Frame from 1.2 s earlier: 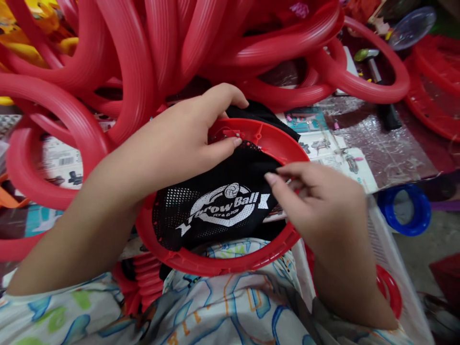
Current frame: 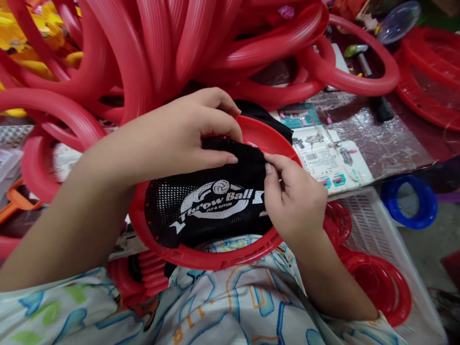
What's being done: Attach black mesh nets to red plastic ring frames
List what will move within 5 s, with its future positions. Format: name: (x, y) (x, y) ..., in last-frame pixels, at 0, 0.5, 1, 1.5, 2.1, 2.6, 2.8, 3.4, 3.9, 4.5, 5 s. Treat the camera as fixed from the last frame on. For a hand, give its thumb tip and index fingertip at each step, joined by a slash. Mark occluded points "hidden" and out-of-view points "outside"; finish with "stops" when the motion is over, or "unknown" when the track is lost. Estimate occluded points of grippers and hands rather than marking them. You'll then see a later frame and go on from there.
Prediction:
red plastic ring frame: (217, 192) (216, 194) (216, 194) (216, 193) (217, 194) (216, 195) (216, 195) (216, 196) (216, 194) (213, 196) (200, 188)
black mesh net with Throw Ball logo: (213, 196) (211, 199) (212, 198) (211, 198) (212, 198) (211, 199) (211, 199) (211, 200) (211, 199) (207, 201) (193, 199)
left hand: (237, 154)/(242, 149) (239, 149)/(237, 150) (238, 141)/(232, 145) (237, 140)/(228, 145) (234, 138)/(228, 144) (229, 140)/(224, 147) (229, 139)/(224, 146) (230, 138)/(223, 144) (232, 141)/(222, 146) (246, 147)/(235, 125) (232, 142)/(210, 122)
right hand: (271, 168)/(263, 153) (250, 166)/(253, 139) (260, 139)/(253, 145) (258, 145)/(241, 144) (259, 147)/(243, 144) (256, 149)/(240, 144) (257, 146)/(240, 142) (261, 146)/(251, 133) (262, 147)/(255, 134) (257, 150)/(248, 134) (243, 198)/(248, 178)

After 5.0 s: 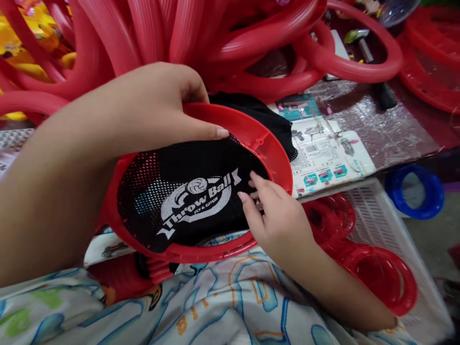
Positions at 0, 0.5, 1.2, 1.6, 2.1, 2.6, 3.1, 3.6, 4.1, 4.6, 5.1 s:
red plastic ring frame: (200, 183) (200, 187) (202, 195) (200, 191) (198, 189) (199, 188) (200, 188) (200, 188) (198, 188) (201, 185) (200, 193)
black mesh net with Throw Ball logo: (193, 194) (196, 196) (193, 206) (192, 204) (194, 204) (195, 201) (195, 200) (196, 201) (193, 201) stops
right hand: (243, 192)/(247, 172) (215, 161)/(231, 169) (214, 179)/(222, 174) (217, 173)/(218, 175) (234, 148)/(234, 150) (239, 134)/(240, 147) (251, 147)/(245, 142) (256, 147)/(250, 135) (259, 159)/(255, 150) (222, 184)/(235, 154) (236, 165)/(234, 161)

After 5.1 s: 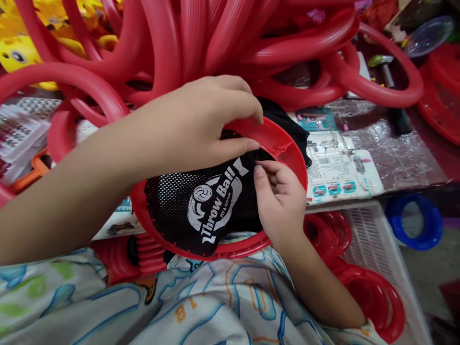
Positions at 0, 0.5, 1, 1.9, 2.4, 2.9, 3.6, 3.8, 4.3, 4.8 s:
red plastic ring frame: (219, 186) (217, 185) (216, 184) (218, 185) (218, 185) (218, 185) (216, 186) (211, 182) (210, 182) (206, 184)
black mesh net with Throw Ball logo: (208, 194) (211, 193) (211, 193) (212, 194) (213, 194) (214, 194) (211, 195) (204, 194) (204, 195) (200, 197)
left hand: (257, 140)/(258, 128) (248, 147)/(250, 139) (258, 135)/(243, 135) (250, 127)/(245, 135) (249, 133)/(245, 140) (248, 133)/(243, 139) (259, 147)/(254, 123) (251, 147)/(250, 121) (223, 141)/(231, 104) (242, 129)/(250, 109)
right hand: (256, 166)/(253, 162) (257, 163)/(266, 142) (272, 159)/(282, 136) (274, 152)/(265, 139) (280, 151)/(278, 135) (279, 146)/(274, 130) (282, 149)/(280, 133) (247, 210)/(247, 190) (234, 180)/(241, 160) (242, 174)/(251, 152)

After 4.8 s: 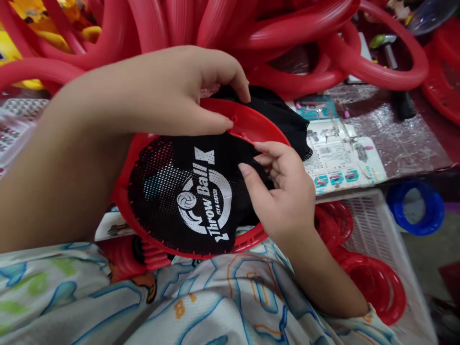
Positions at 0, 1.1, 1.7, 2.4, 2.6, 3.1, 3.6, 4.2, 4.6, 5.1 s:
red plastic ring frame: (205, 178) (208, 181) (209, 182) (211, 183) (211, 183) (200, 179) (208, 187) (211, 189) stops
left hand: (239, 117)/(247, 97) (243, 122)/(235, 133) (235, 127)/(234, 137) (242, 128)/(237, 138) (245, 128)/(237, 137) (251, 140)/(259, 100) (255, 140)/(272, 124) (248, 144)/(258, 140) (257, 150)/(257, 153) (256, 153)/(250, 157)
right hand: (242, 166)/(250, 143) (268, 143)/(246, 137) (269, 144)/(256, 133) (272, 143)/(274, 128) (269, 144)/(272, 129) (240, 214)/(239, 190) (248, 187)/(264, 165) (244, 185)/(268, 146) (259, 181)/(277, 150) (278, 184)/(281, 172)

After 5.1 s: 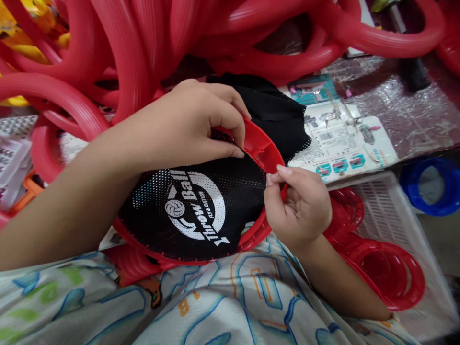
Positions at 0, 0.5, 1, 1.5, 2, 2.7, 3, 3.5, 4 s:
red plastic ring frame: (200, 189) (199, 188) (197, 187) (196, 188) (198, 187) (201, 187) (199, 188) (202, 188) (197, 168)
black mesh net with Throw Ball logo: (193, 198) (195, 199) (195, 199) (196, 200) (200, 200) (202, 200) (200, 202) (196, 201) (193, 189)
left hand: (244, 147)/(240, 153) (252, 140)/(246, 145) (254, 141)/(247, 147) (252, 145)/(245, 149) (253, 144)/(241, 146) (248, 167)/(253, 162) (251, 166)/(253, 163) (254, 157)/(257, 119) (180, 116)/(155, 74)
right hand: (273, 179)/(271, 166) (264, 178)/(243, 167) (272, 175)/(252, 161) (275, 174)/(287, 147) (284, 170)/(286, 152) (279, 164)/(271, 149) (279, 163)/(272, 149) (271, 216)/(267, 214) (228, 192)/(240, 160)

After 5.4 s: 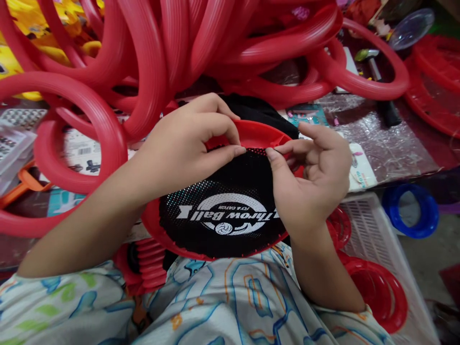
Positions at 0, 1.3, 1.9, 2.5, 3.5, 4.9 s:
black mesh net with Throw Ball logo: (224, 204) (227, 201) (226, 201) (228, 201) (229, 200) (233, 201)
left hand: (240, 147)/(237, 150) (235, 141)/(227, 146) (236, 139)/(228, 145) (237, 142)/(227, 147) stops
right hand: (272, 148)/(295, 120) (269, 143)/(292, 119) (268, 143)/(291, 116) (267, 142)/(285, 117) (282, 198)/(282, 194) (274, 177)/(281, 174)

